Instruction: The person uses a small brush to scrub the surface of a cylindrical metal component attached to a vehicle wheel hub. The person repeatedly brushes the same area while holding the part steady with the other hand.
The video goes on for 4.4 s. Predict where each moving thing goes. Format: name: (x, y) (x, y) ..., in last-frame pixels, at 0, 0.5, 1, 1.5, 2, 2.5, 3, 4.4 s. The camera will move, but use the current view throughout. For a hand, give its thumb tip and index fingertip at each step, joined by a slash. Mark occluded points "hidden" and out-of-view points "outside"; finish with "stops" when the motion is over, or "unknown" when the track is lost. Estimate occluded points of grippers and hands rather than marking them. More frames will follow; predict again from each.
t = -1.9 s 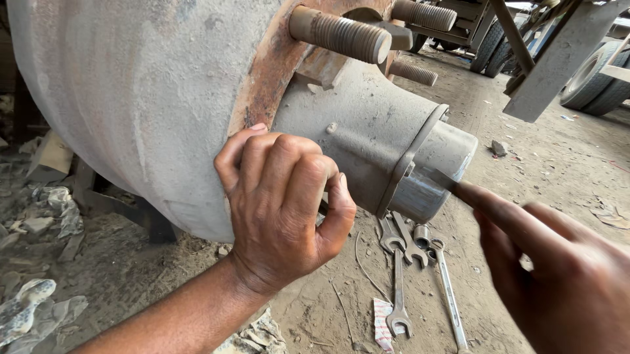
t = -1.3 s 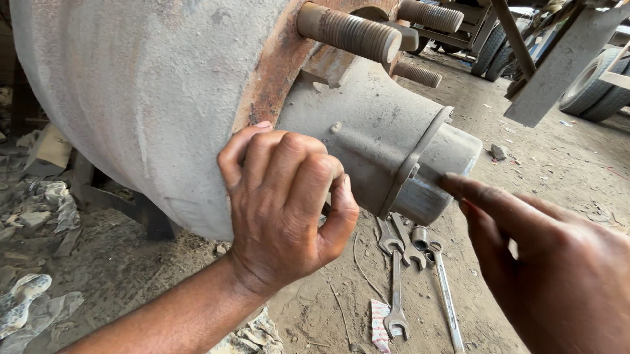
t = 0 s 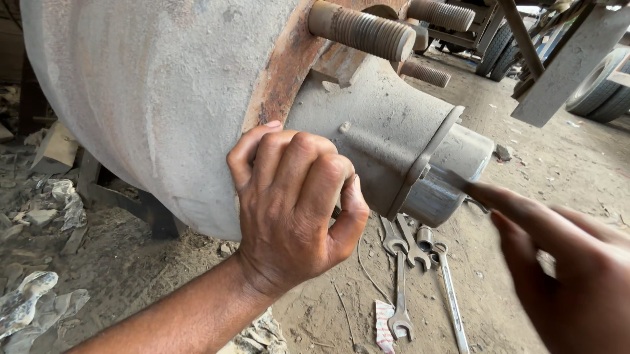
flat metal scraper blade: (456, 181) (476, 188) (449, 176) (448, 179) (451, 176) (457, 189) (418, 210) (445, 186)
gray wheel hub with brake drum and studs: (275, 100) (278, 101) (279, 101) (279, 96) (280, 87) (293, 69) (298, 57) (295, 62)
right hand: (490, 217)/(474, 184) (500, 213)/(485, 179) (488, 214)/(471, 186) (482, 215)/(467, 186) (490, 219)/(471, 183) (479, 236)/(465, 190) (454, 261)/(433, 219) (477, 230)/(466, 198)

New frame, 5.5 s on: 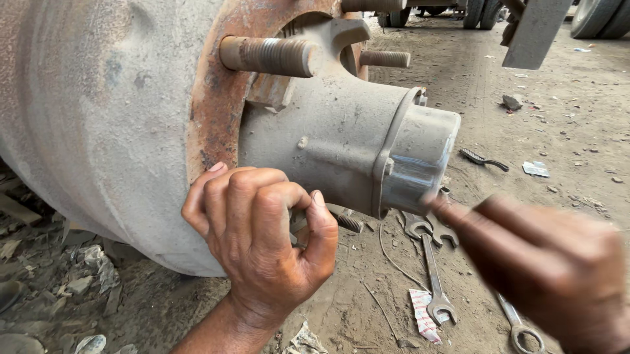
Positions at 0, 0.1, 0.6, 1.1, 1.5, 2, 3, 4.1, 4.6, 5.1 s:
flat metal scraper blade: (421, 200) (423, 166) (413, 169) (442, 153) (463, 172) (449, 170) (413, 158) (431, 170) (443, 170) (455, 166)
gray wheel hub with brake drum and studs: (222, 116) (222, 118) (219, 116) (220, 122) (224, 128) stops
left hand: (316, 198)/(303, 204) (315, 200)/(302, 205) (318, 205)/(301, 205) (317, 215)/(300, 213) (329, 223)/(299, 233) (320, 219)/(300, 235) (324, 219)/(306, 234) stops
right hand: (450, 231)/(433, 200) (471, 219)/(457, 182) (456, 205)/(449, 172) (484, 192)/(471, 159) (498, 209)/(494, 177) (475, 199)/(464, 169) (461, 194)/(445, 169) (459, 193)/(446, 166) (465, 197)/(454, 168) (478, 191)/(467, 163)

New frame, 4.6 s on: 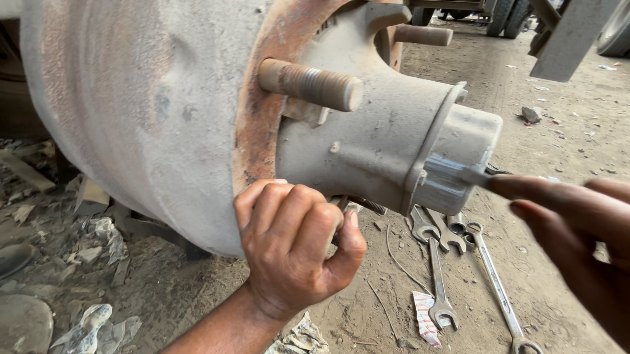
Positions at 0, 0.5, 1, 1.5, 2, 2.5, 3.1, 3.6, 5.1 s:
flat metal scraper blade: (475, 178) (488, 176) (477, 167) (491, 175) (489, 167) (460, 160) (457, 163) (458, 173) (427, 183)
right hand: (496, 208)/(486, 177) (509, 203)/(500, 174) (505, 198)/(498, 172) (522, 206)/(516, 179) (518, 206)/(513, 174) (497, 196)/(485, 174) (489, 191)/(475, 171) (494, 204)/(477, 179) (462, 224)/(454, 196)

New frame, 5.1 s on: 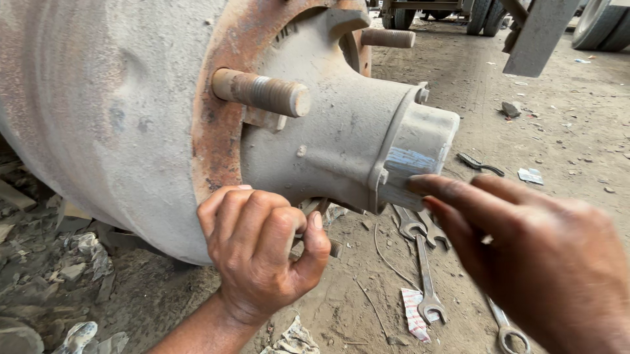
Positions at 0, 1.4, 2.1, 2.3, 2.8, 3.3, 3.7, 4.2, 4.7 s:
flat metal scraper blade: (400, 181) (442, 171) (460, 174) (449, 185) (429, 191) (434, 194) (412, 189) (415, 185) (421, 188)
gray wheel hub with brake drum and studs: (224, 119) (263, 112) (243, 104) (208, 120) (216, 134) (208, 139) stops
left hand: (315, 216)/(298, 231) (354, 219)/(339, 227) (344, 253)/(330, 242) (379, 211)/(344, 183) (322, 165)/(298, 104) (318, 167)/(286, 88) (315, 163)/(288, 87) (311, 162)/(284, 84) (311, 164)/(285, 91)
right hand: (433, 219)/(426, 192) (473, 208)/(454, 177) (492, 209)/(483, 180) (484, 219)/(474, 189) (462, 230)/(445, 198) (465, 225)/(452, 197) (446, 219)/(430, 195) (443, 216)/(433, 190) (448, 217)/(432, 189)

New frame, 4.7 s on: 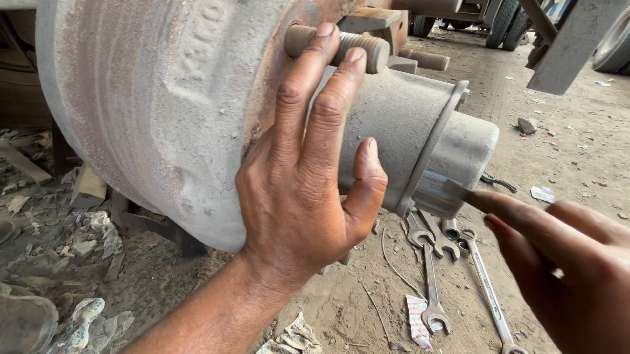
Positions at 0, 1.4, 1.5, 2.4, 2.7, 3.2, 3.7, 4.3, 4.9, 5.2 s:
flat metal scraper blade: (457, 190) (472, 187) (482, 191) (474, 188) (438, 177) (457, 184) (486, 183) (442, 210) (470, 194) (458, 198)
right hand: (483, 221)/(469, 192) (499, 221)/(484, 189) (507, 219)/(501, 185) (498, 218)/(489, 189) (479, 219)/(465, 193) (490, 218)/(480, 189) (510, 217)/(503, 186) (468, 249)/(456, 217) (493, 223)/(490, 199) (488, 231)/(487, 201)

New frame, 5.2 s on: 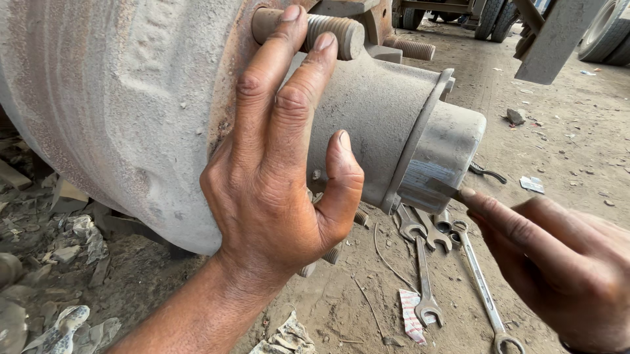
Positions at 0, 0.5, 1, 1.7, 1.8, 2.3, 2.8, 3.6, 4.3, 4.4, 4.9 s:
flat metal scraper blade: (444, 189) (452, 179) (485, 179) (451, 169) (449, 167) (450, 169) (458, 173) (450, 170) (432, 156) (421, 176) (424, 167)
gray wheel hub with brake drum and studs: (229, 100) (232, 100) (228, 100) (242, 91) (246, 90) (241, 88) (244, 84) (246, 84) (247, 82) stops
left hand: (333, 136)/(325, 49) (333, 138)/(325, 51) (335, 139)/(326, 53) (331, 155)/(324, 75) (333, 156)/(326, 77) (334, 157)/(327, 77) (336, 154)/(325, 74) (335, 155)/(327, 76) (333, 156)/(318, 80) stops
right hand: (475, 221)/(473, 191) (485, 210)/(482, 179) (520, 204)/(504, 184) (492, 206)/(478, 177) (489, 200)/(475, 174) (483, 201)/(474, 173) (480, 203)/(470, 170) (475, 196)/(463, 169) (460, 199)/(458, 172) (446, 215)/(443, 184) (447, 215)/(443, 182)

